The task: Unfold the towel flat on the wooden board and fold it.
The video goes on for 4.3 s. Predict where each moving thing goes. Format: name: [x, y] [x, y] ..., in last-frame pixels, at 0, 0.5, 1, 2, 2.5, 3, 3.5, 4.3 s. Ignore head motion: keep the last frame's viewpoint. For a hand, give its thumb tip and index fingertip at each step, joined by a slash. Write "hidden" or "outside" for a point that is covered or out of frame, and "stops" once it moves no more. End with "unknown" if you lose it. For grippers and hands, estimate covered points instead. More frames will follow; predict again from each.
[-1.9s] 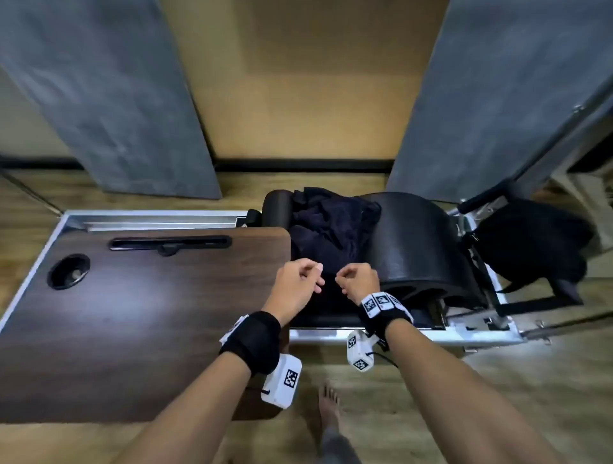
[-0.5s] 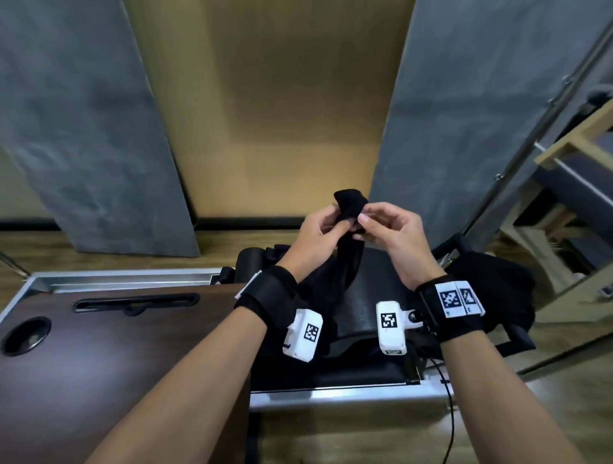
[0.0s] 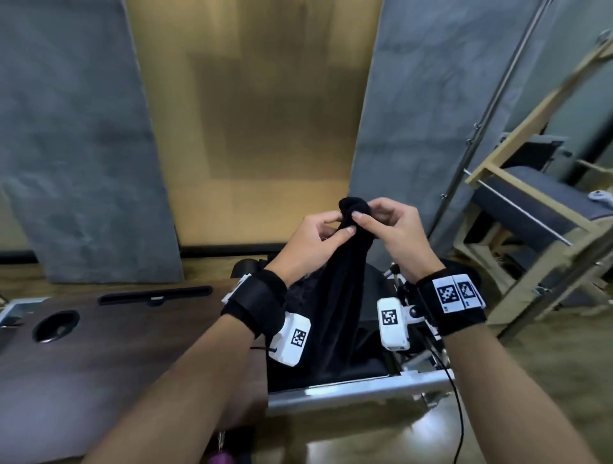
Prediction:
dark navy towel with white logo: [337, 292] [273, 444] [184, 425] [123, 440] [157, 369] [168, 366] [155, 371] [141, 371]
left hand: [351, 230]/[358, 224] [256, 295]/[243, 297] [128, 406]/[96, 412] outside [81, 310]/[84, 310] [112, 299]/[107, 294] [101, 374]/[97, 367] [95, 344]/[92, 349]
right hand: [354, 216]/[356, 217] [280, 302]/[282, 288] [254, 307]/[258, 304] [237, 301]/[240, 309] [229, 298]/[230, 300] [230, 286]/[234, 283] [215, 363]/[212, 363] [197, 338]/[199, 342]

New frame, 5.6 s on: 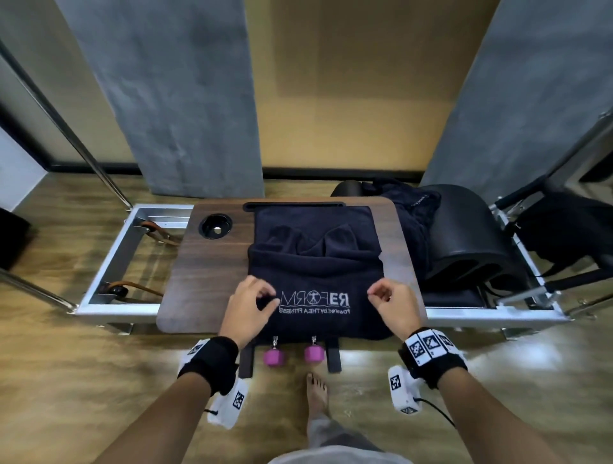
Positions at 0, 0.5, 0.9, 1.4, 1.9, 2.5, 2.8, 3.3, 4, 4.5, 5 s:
dark navy towel with white logo: [316, 268] [314, 270] [316, 257] [317, 236] [316, 242] [314, 234] [312, 196] [307, 175] [300, 171] [290, 237] [287, 192]
left hand: [280, 304]/[272, 296] [270, 335]/[268, 322] [263, 282]/[267, 283] [258, 208]/[256, 207] [264, 211]/[260, 212] [262, 203]/[255, 202] [245, 167]/[234, 169] [204, 100]/[197, 106] [185, 125]/[186, 139] [185, 137]/[189, 149] [186, 188]/[203, 207]
right hand: [372, 302]/[370, 295] [355, 348]/[364, 312] [377, 303]/[372, 291] [385, 206]/[384, 202] [366, 207]/[369, 205] [373, 199]/[376, 198] [388, 170]/[387, 165] [427, 108]/[428, 109] [421, 131]/[419, 137] [411, 139]/[409, 144] [398, 196]/[388, 203]

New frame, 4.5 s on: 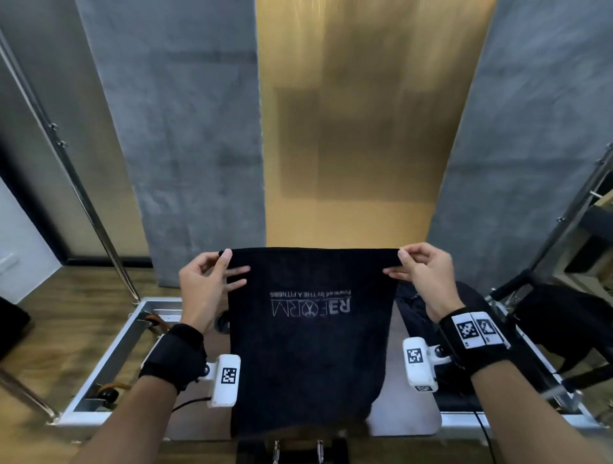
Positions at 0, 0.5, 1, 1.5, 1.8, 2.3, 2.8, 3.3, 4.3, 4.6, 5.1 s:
dark navy towel with white logo: [308, 335] [304, 293] [306, 366] [309, 371] [308, 368] [306, 371] [304, 364] [304, 364] [309, 353] [312, 351] [311, 358]
left hand: [228, 252]/[228, 260] [219, 290]/[231, 307] [244, 370]/[235, 394] [314, 341]/[303, 311] [313, 348]/[303, 313] [310, 344]/[299, 316] [291, 429]/[273, 415] [255, 426]/[260, 423] [264, 321]/[258, 316] [266, 318]/[259, 311] [309, 357]/[303, 360]
right hand: [402, 253]/[401, 256] [398, 297]/[390, 303] [376, 377]/[377, 386] [350, 314]/[353, 322] [364, 296]/[365, 308] [368, 317]/[368, 319] [342, 411]/[339, 396] [363, 434]/[344, 414] [358, 322]/[359, 317] [365, 316]/[365, 312] [361, 368]/[354, 369]

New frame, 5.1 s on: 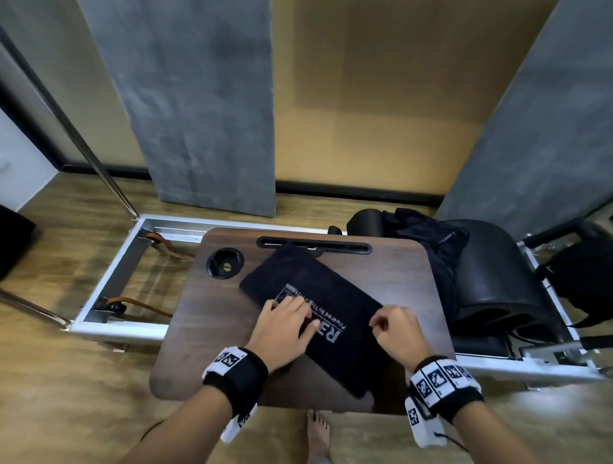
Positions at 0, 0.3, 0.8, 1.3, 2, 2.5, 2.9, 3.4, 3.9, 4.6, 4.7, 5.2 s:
dark navy towel with white logo: [318, 316] [315, 323] [315, 334] [314, 327] [315, 324] [316, 324] [316, 320] [317, 314] [318, 309] [317, 294] [318, 291] [318, 276]
left hand: [316, 319]/[308, 318] [293, 332]/[298, 308] [290, 417]/[288, 396] [279, 381]/[281, 379] [288, 367]/[278, 376] [298, 363]/[286, 362] [299, 353]/[300, 347] [308, 344]/[303, 332] [301, 319]/[301, 325] [305, 301]/[300, 293] [303, 294]/[298, 290] [294, 268]/[292, 259]
right hand: [377, 332]/[368, 332] [344, 388]/[330, 383] [331, 419]/[332, 397] [348, 394]/[335, 379] [345, 382]/[339, 374] [344, 362]/[331, 359] [335, 350]/[336, 347] [335, 339]/[332, 336] [327, 349]/[330, 326] [323, 314]/[329, 295] [324, 310]/[327, 291] [328, 284]/[331, 269]

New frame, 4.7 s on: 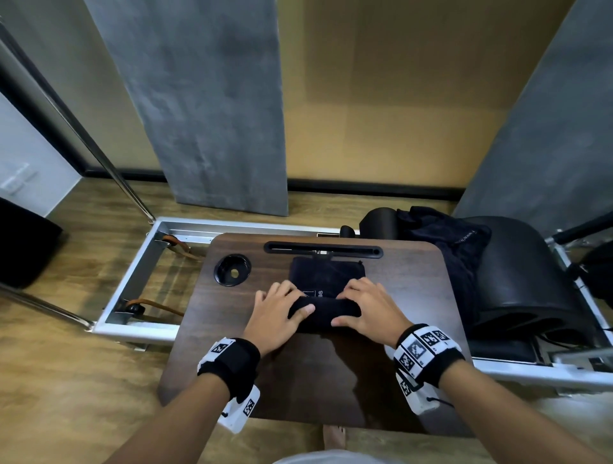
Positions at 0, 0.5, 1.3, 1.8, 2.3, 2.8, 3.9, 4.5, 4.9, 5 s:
dark navy towel with white logo: [326, 300] [325, 285] [332, 270] [326, 267] [264, 261] [239, 249] stops
left hand: [310, 304]/[305, 299] [300, 277]/[298, 267] [312, 246]/[302, 260] [318, 253]/[295, 253] [248, 240]/[229, 245] [219, 227]/[210, 236] [210, 234]/[208, 246] [190, 228]/[190, 234] [320, 249]/[319, 260] [354, 253]/[352, 263]
right hand: [331, 322]/[335, 300] [336, 294]/[340, 277] [349, 253]/[361, 266] [343, 250]/[358, 251] [280, 247]/[282, 251] [263, 235]/[274, 238] [266, 238]/[273, 245] [277, 255]/[291, 250] [343, 273]/[341, 274] [368, 273]/[366, 275]

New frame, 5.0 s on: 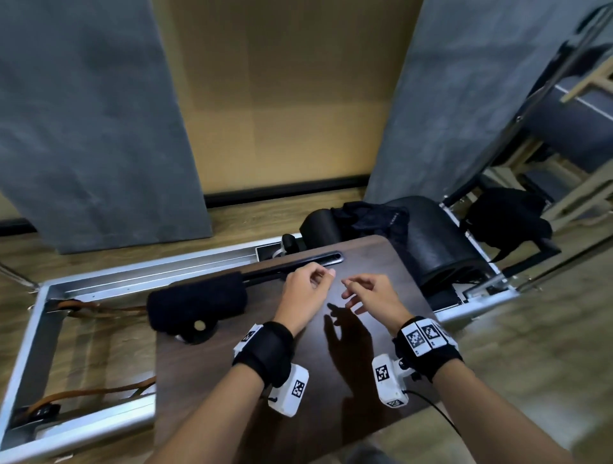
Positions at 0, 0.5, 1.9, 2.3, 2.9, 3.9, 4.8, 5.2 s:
dark navy towel with white logo: [377, 224] [377, 224] [449, 194] [490, 201] [589, 268] outside outside [448, 459]
left hand: [333, 270]/[333, 279] [392, 234]/[392, 234] [461, 162]/[447, 150] [542, 147]/[528, 136] outside outside [375, 462]/outside [332, 437]/[324, 437]
right hand: [347, 283]/[344, 286] [421, 232]/[418, 235] [484, 119]/[484, 111] [552, 119]/[556, 101] outside outside [588, 361]/outside [591, 322]/[599, 332]

